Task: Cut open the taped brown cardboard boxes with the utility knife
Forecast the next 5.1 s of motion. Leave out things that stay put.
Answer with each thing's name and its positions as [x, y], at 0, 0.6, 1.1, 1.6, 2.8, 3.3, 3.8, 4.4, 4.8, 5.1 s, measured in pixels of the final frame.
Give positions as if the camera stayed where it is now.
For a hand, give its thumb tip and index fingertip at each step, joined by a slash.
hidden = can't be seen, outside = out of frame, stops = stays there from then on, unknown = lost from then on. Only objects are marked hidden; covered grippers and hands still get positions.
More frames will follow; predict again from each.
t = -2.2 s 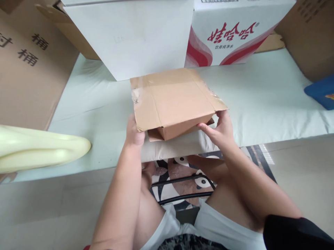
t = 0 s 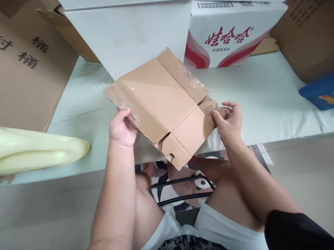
brown cardboard box with tape remnants: [164, 108] [163, 98] outside outside [268, 47] stops
brown cardboard box with clear tape: [75, 35] [75, 35] [75, 35] [75, 35] [75, 35] [66, 46] [136, 113] [165, 121] [179, 114] [174, 112]
left hand: [129, 109]/[126, 105] [122, 111]/[118, 105] [120, 111]/[126, 106] [141, 105]/[146, 105] [111, 115]/[112, 117] [88, 116]/[92, 120] [55, 129]/[51, 114] [122, 104]/[120, 110] [133, 113]/[122, 112] [130, 117]/[122, 123]
right hand: [211, 112]/[222, 106] [196, 124]/[203, 130] [310, 117]/[328, 133] [299, 48]/[304, 44] [73, 75]/[70, 70] [55, 59]/[61, 51] [159, 121]/[161, 122] [216, 144]/[201, 132] [245, 111]/[208, 103] [238, 102]/[199, 94]

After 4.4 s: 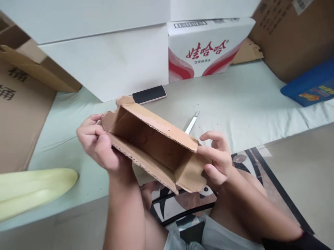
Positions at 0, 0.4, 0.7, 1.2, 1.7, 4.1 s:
brown cardboard box with clear tape: [154, 146] [169, 136] [164, 136] [160, 143] [155, 150] [164, 128]
left hand: [106, 136]/[103, 143] [118, 145]/[106, 145] [114, 151]/[107, 158] [104, 149]/[106, 162] [72, 147]/[109, 153] [140, 135]/[134, 128]
right hand: [208, 166]/[192, 154] [231, 131]/[196, 122] [221, 127]/[184, 116] [190, 133]/[200, 109] [202, 144]/[186, 137] [189, 151]/[176, 134]

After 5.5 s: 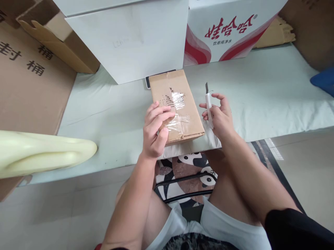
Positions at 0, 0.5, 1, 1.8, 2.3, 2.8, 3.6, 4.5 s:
white utility knife: [209, 106] [225, 100] [248, 99] [226, 134] [222, 127] [223, 125] [225, 125] [226, 129]
right hand: [209, 111]/[210, 98] [223, 100]/[229, 96] [244, 92]/[244, 93] [206, 124]/[208, 127] [202, 121]/[206, 125] [204, 119]/[209, 123] [204, 120]/[207, 125] [204, 126]/[206, 130]

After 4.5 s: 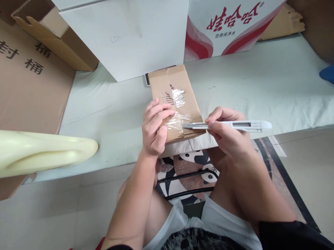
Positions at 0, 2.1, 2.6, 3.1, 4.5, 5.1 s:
brown cardboard box with clear tape: [175, 103] [178, 144] [180, 143] [179, 146] [159, 124] [168, 117]
white utility knife: [228, 126] [206, 101] stops
right hand: [205, 123]/[208, 128] [236, 108]/[213, 109] [225, 110]/[211, 100] [218, 107]/[213, 100] [209, 108]/[203, 103] [201, 108]/[204, 102]

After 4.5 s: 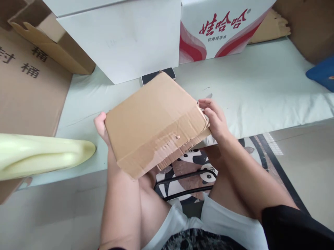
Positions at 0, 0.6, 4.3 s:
brown cardboard box with clear tape: [157, 125] [164, 118] outside
right hand: [203, 108]/[198, 103] [196, 108]/[199, 102] [290, 30]/[290, 27]

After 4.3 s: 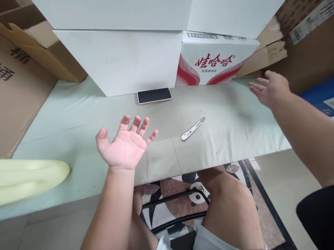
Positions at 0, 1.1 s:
left hand: [100, 124]/[124, 120] [106, 139]/[97, 155]
right hand: [266, 77]/[265, 75] [41, 73]/[33, 67]

